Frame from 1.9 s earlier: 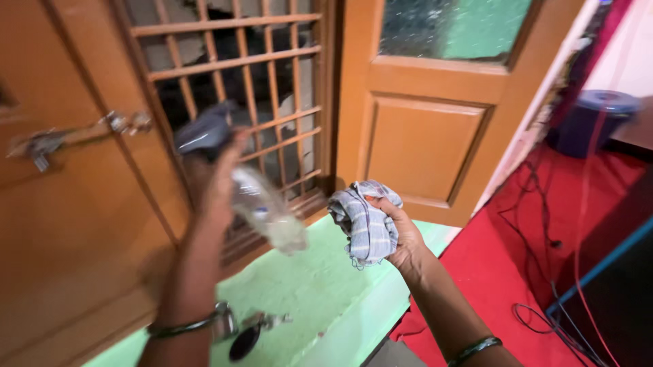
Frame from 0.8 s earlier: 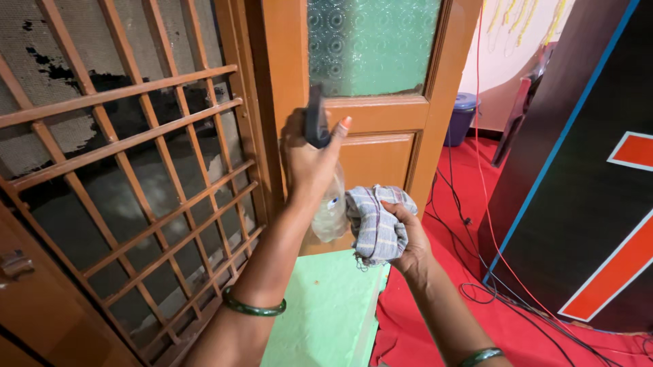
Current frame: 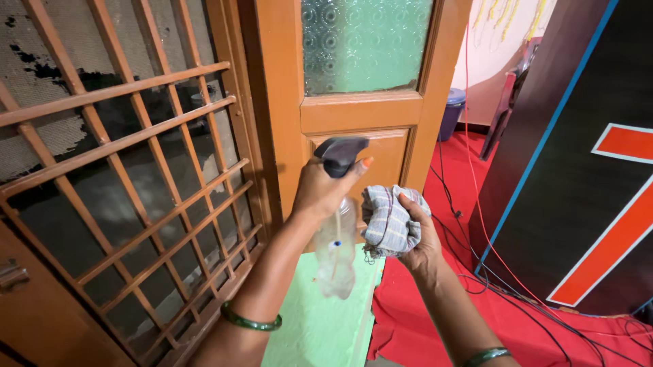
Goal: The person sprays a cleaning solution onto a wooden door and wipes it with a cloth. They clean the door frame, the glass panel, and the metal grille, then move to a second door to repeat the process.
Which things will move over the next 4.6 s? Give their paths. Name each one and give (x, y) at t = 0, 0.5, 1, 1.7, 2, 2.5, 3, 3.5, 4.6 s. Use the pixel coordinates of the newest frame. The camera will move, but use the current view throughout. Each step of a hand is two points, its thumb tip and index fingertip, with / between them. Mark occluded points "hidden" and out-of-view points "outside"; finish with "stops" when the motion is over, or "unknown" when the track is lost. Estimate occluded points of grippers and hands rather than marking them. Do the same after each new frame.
clear plastic spray bottle: (336, 248) (313, 329) (313, 329) (313, 329) (339, 320) (296, 316) (263, 284) hidden (289, 337)
black trigger spray head: (340, 154) (307, 248) (280, 266) (294, 266) (294, 266) hidden hidden hidden hidden
grey checked cloth: (393, 220) (352, 254) (331, 278) (366, 252) (359, 246) (357, 236) (342, 226) (342, 226) (353, 223)
left hand: (369, 163)/(359, 151) (318, 242)/(305, 242) (293, 267)/(268, 260) (324, 346)/(330, 319) (319, 342)/(325, 304) (284, 317)/(288, 293) (290, 314)/(292, 293) unknown
right hand: (403, 194)/(379, 191) (340, 239)/(331, 237) (335, 269)/(319, 266) (369, 242)/(352, 238) (362, 233)/(349, 230) (359, 220)/(346, 218) (346, 210)/(333, 208) (346, 207)/(333, 206) (355, 204)/(339, 205)

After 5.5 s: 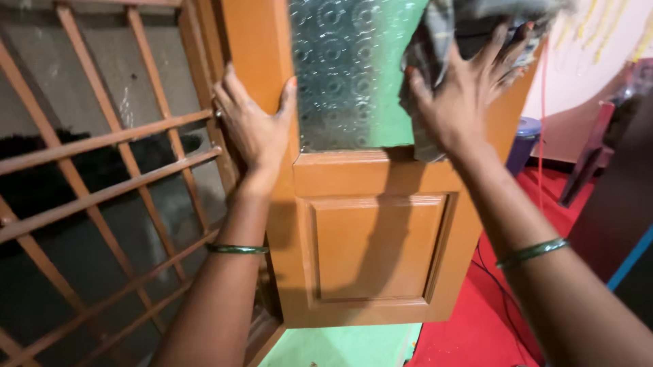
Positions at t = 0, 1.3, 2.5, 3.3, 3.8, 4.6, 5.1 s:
grey checked cloth: (464, 46) (447, 134) (322, 150) (333, 157) (382, 146) (409, 193) (359, 203)
left hand: (293, 80)/(230, 60) (251, 69)/(235, 68) (248, 78)/(232, 74) (254, 76)/(228, 76) (246, 77)/(224, 80) (241, 90)/(227, 86) (236, 92)/(227, 95)
right hand: (408, 77)/(440, 19) (427, 165)/(441, 137) (302, 197)/(309, 162) (327, 198)/(325, 167) (355, 188)/(362, 148) (388, 219)/(400, 193) (354, 239)/(348, 204)

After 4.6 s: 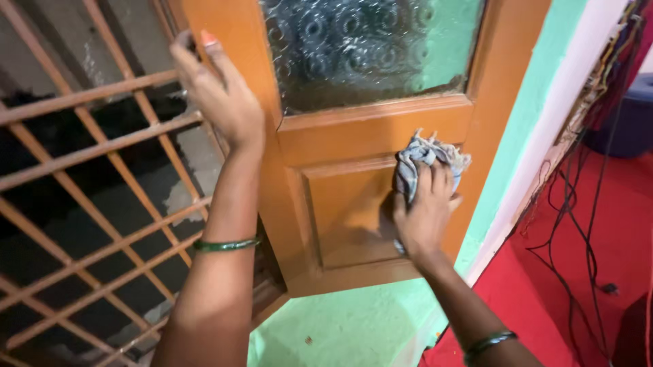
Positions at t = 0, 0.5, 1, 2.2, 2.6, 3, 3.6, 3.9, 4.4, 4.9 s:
grey checked cloth: (428, 168) (364, 177) (359, 182) (352, 215) (394, 175) (389, 240) (422, 217) (412, 263) (385, 265) (309, 275)
wooden door with patterned glass panel: (372, 133) (372, 134) (368, 133) (369, 132) (369, 134) (368, 137) (362, 137) (364, 134) (357, 128) (358, 129)
left hand: (207, 39)/(197, 33) (205, 41)/(200, 45) (186, 51)/(192, 44) (189, 50)/(197, 47) (191, 51)/(199, 47) (189, 57)/(199, 51) (186, 64)/(198, 59) (197, 76)/(201, 64) (222, 108)/(208, 82) (236, 119)/(218, 93)
right hand: (400, 196)/(416, 167) (355, 217)/(350, 178) (343, 212)/(338, 184) (356, 245)/(343, 229) (388, 217)/(389, 192) (393, 269)/(384, 246) (410, 212)/(450, 187) (410, 249)/(431, 227) (400, 246)/(422, 245) (326, 258)/(322, 253)

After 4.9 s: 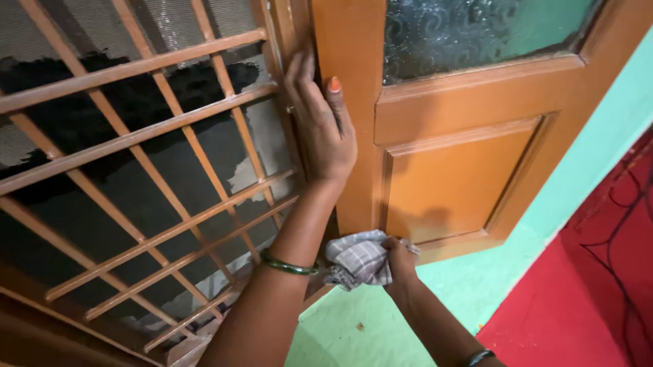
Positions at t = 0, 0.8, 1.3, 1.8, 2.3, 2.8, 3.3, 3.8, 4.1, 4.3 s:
grey checked cloth: (362, 259) (450, 158) (395, 193) (385, 182) (377, 175) (422, 272) (471, 224) (455, 196) (448, 213) (500, 233)
wooden door with patterned glass panel: (471, 102) (471, 91) (474, 85) (468, 102) (462, 98) (455, 104) stops
left hand: (334, 83)/(311, 50) (335, 91)/(320, 66) (337, 89)/(324, 63) (287, 85)/(296, 68) (310, 130)/(302, 115) (348, 200)/(324, 181) (435, 187)/(434, 184) (460, 142)/(450, 142) (479, 139)/(453, 125) (493, 205)/(476, 172)
right hand: (382, 242)/(376, 236) (458, 128)/(497, 109) (386, 146)/(397, 124) unknown

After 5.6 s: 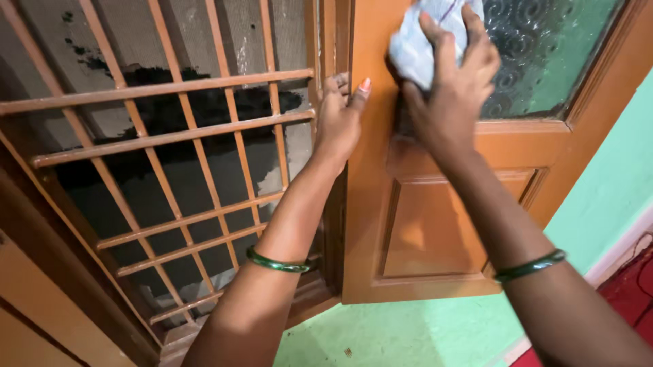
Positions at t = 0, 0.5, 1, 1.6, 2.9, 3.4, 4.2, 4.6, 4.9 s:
grey checked cloth: (428, 46) (489, 131) (504, 143) (450, 147) (395, 199) (498, 194) (378, 270) (377, 209) (379, 245)
wooden door with patterned glass panel: (474, 146) (465, 140) (458, 142) (464, 139) (463, 140) (457, 142) (458, 141) (453, 141) (452, 138)
left hand: (365, 84)/(352, 78) (362, 80)/(348, 77) (356, 81)/(343, 77) (359, 85)/(345, 78) (365, 87)/(346, 78) (360, 89)/(343, 82) (354, 92)/(337, 82) (348, 91)/(330, 80) (346, 93)/(326, 81)
right hand: (412, 92)/(432, 35) (468, 136)/(495, 114) (488, 157)/(518, 122) (440, 170)/(455, 124) (396, 231)/(409, 181) (480, 194)/(516, 163) (368, 292)/(373, 252) (374, 242)/(379, 198) (383, 272)/(376, 229)

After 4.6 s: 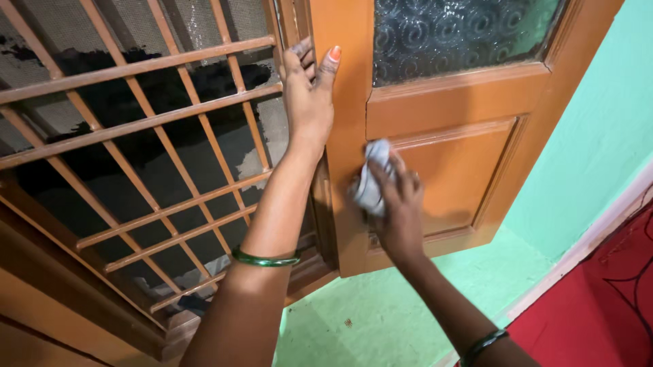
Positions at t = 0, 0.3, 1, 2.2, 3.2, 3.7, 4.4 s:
grey checked cloth: (373, 181) (376, 218) (449, 184) (471, 197) (398, 102) outside (385, 192)
wooden door with patterned glass panel: (452, 102) (452, 98) (458, 98) (448, 91) (448, 97) (458, 117) (458, 117)
left hand: (333, 52)/(313, 41) (331, 54)/(309, 42) (329, 70)/(315, 49) (326, 71)/(317, 52) (316, 70)/(327, 50) (330, 140)/(307, 98) (222, 334)/(188, 262)
right hand: (372, 216)/(374, 170) (382, 245)/(372, 202) (452, 190)/(477, 157) (475, 193)/(497, 176) (386, 140)/(374, 79) (391, 3)/outside (392, 175)/(405, 150)

